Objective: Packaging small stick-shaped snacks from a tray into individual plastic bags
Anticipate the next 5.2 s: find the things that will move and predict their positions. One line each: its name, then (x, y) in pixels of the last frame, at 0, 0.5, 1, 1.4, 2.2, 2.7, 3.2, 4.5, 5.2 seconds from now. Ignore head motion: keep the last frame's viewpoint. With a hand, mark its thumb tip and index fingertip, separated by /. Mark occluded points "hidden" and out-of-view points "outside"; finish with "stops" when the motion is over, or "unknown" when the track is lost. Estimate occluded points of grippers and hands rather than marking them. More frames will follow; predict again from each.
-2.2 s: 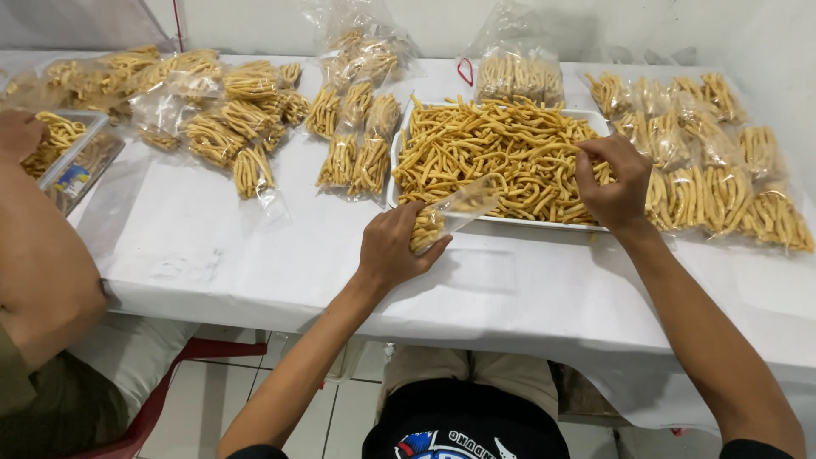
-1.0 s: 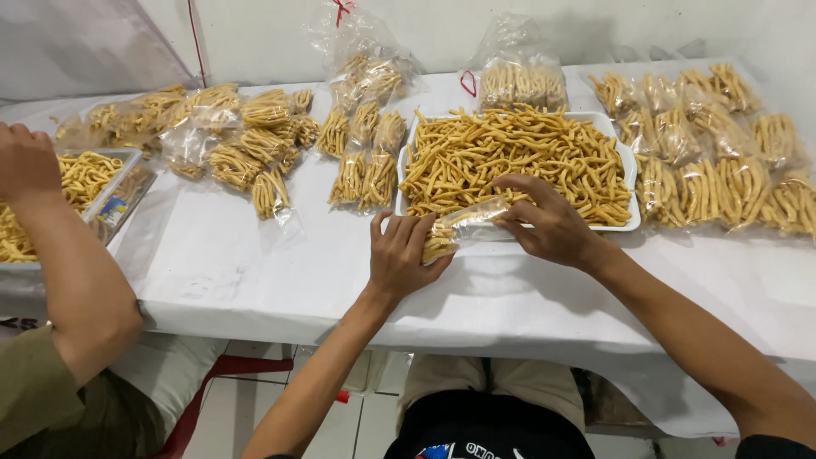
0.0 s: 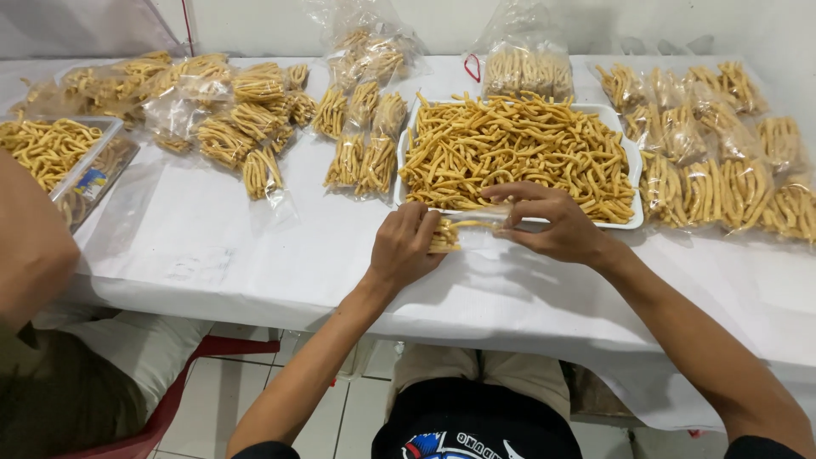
clear plastic bag of snack sticks: (453, 231) (447, 235) (446, 240) (451, 250) (445, 247) (445, 253) (444, 256) (446, 258) (451, 257)
left hand: (447, 232)/(436, 214) (451, 245)/(435, 216) (453, 250)/(442, 205) (455, 249)/(455, 229) (445, 233)/(449, 213) (455, 255)/(435, 244) (458, 260)/(428, 253) (449, 240)/(459, 219) (462, 249)/(466, 222)
right hand: (493, 234)/(510, 232) (480, 256)/(484, 250) (483, 251)/(492, 246) (463, 252)/(466, 249) (467, 251)/(466, 249) (464, 256)/(462, 251) stops

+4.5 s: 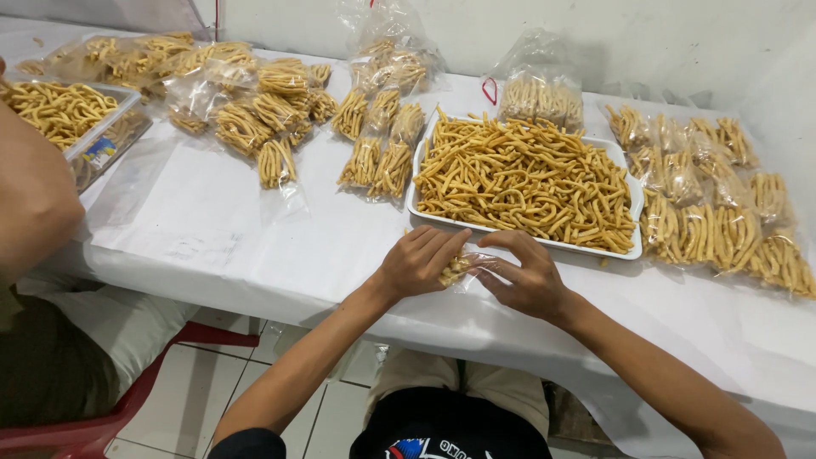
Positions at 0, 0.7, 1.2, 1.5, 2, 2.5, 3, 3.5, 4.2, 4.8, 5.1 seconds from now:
clear plastic bag of snack sticks: (456, 268) (461, 268) (460, 273) (460, 276) (464, 259) (461, 254) (462, 251) (467, 261) stops
left hand: (462, 250)/(475, 232) (473, 261)/(480, 235) (472, 263)/(476, 246) (471, 262)/(472, 251) (471, 264)/(475, 226) (468, 268)/(453, 220) (477, 268)/(450, 236) (479, 276)/(464, 244) (482, 281)/(465, 242) (481, 279)/(470, 237) (482, 282)/(470, 237)
right hand: (474, 267)/(474, 264) (473, 271)/(474, 262) (471, 270)/(473, 267) (469, 272)/(470, 270) (486, 254)/(487, 251) (495, 246)/(485, 247) (502, 241)/(505, 234) (489, 251)/(483, 251) (493, 252)/(495, 254) stops

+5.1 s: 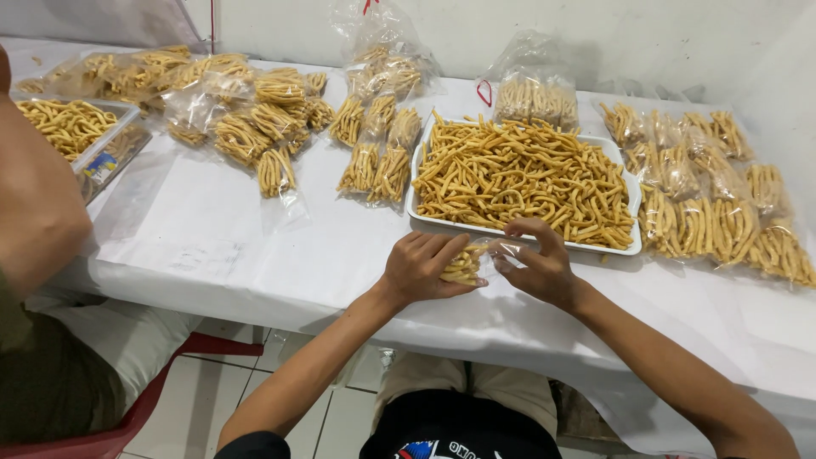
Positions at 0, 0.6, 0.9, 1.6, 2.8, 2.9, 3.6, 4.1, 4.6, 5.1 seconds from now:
clear plastic bag of snack sticks: (468, 263) (465, 272) (465, 268) (466, 270) (461, 269) (461, 270) (461, 268) (456, 259) (454, 252) (452, 248)
left hand: (483, 282)/(470, 238) (480, 289)/(477, 246) (481, 287)/(463, 248) (485, 288)/(481, 245) (480, 286)/(470, 247) (480, 286)/(473, 249) (480, 283)/(478, 233) (477, 271)/(463, 236) (477, 266)/(460, 223) (462, 254)/(450, 232)
right hand: (493, 252)/(497, 248) (490, 259)/(481, 263) (490, 258)/(484, 258) (490, 267)/(475, 259) (486, 268)/(465, 252) (485, 267)/(462, 250) (481, 274)/(465, 265) (500, 276)/(470, 249) (484, 266)/(482, 258) (493, 259)/(497, 259)

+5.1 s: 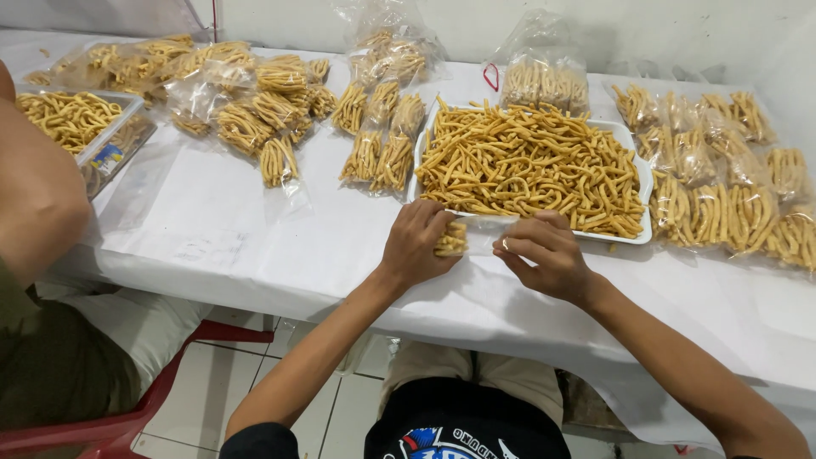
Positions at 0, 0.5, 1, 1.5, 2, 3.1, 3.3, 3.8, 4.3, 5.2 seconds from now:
clear plastic bag of snack sticks: (455, 238) (460, 236) (455, 245) (456, 245) (475, 235) (467, 228) (436, 198) (336, 131) (339, 145) (340, 139)
left hand: (466, 244)/(453, 221) (463, 246)/(468, 207) (464, 253)/(459, 226) (469, 253)/(465, 225) (471, 262)/(470, 207) (465, 253)/(450, 215) (433, 232)/(418, 185) (333, 157)/(319, 136) (340, 159)/(323, 147) (336, 161)/(339, 145)
right hand: (497, 249)/(500, 249) (500, 252)/(493, 252) (480, 277)/(469, 249) (477, 262)/(474, 259) (517, 227)/(494, 222) (584, 185)/(571, 220) (564, 180)/(564, 210) (569, 178)/(567, 208) stops

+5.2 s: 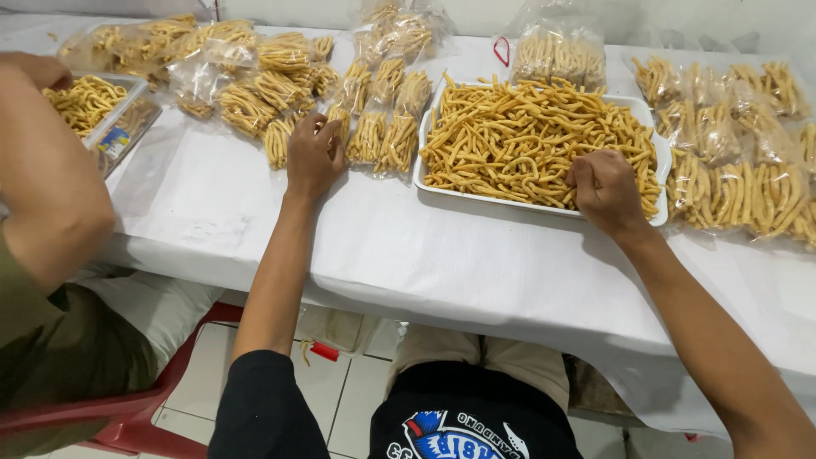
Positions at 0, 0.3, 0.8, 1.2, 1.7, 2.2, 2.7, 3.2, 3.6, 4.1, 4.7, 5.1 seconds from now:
empty clear plastic bag: hidden hidden hidden (798, 303) outside (798, 278) (783, 236) (645, 196) (558, 178) (526, 202) (525, 209) (526, 202)
left hand: (335, 141)/(339, 125) (336, 139)/(343, 125) (344, 135)/(332, 127) (349, 139)/(333, 139) (359, 143)/(340, 138) (365, 143)/(346, 141) (372, 148)/(355, 133) (404, 179)/(395, 140) (508, 184)/(489, 159) (531, 199)/(525, 200) (525, 203)/(525, 193) (518, 189)/(520, 188)
right hand: (575, 157)/(573, 186) (574, 157)/(572, 183) (657, 160)/(657, 163) (781, 287)/(806, 272) outside (779, 273)/(804, 269) (799, 252)/(801, 246) (691, 202)/(659, 214) (584, 173)/(578, 170) (531, 206)/(532, 205) (544, 198)/(540, 193) (543, 192)/(543, 188)

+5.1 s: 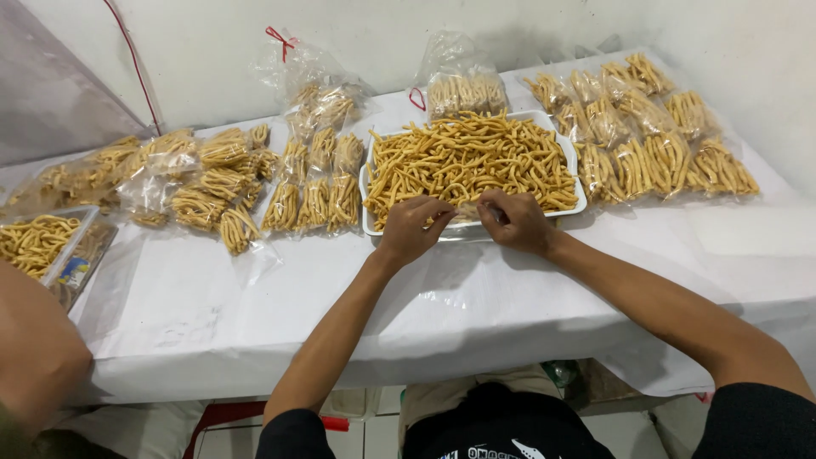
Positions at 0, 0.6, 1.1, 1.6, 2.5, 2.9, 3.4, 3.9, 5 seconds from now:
empty clear plastic bag: (464, 221) (463, 205) (459, 200) (450, 218) (456, 233) (460, 238) (445, 225) (447, 231) (461, 244)
left hand: (454, 212)/(454, 210) (454, 206)/(451, 188) (429, 197)/(445, 177) (436, 206)/(450, 188) (459, 232)/(467, 209) (478, 276)/(480, 218) (456, 240)/(452, 203) (456, 252)/(461, 205) (471, 276)/(464, 238)
right hand: (478, 208)/(476, 204) (477, 203)/(472, 187) (485, 190)/(477, 181) (465, 229)/(462, 229) (453, 275)/(439, 239) (452, 257)/(448, 244) (488, 260)/(469, 223) (465, 264)/(461, 250) (472, 302)/(451, 262)

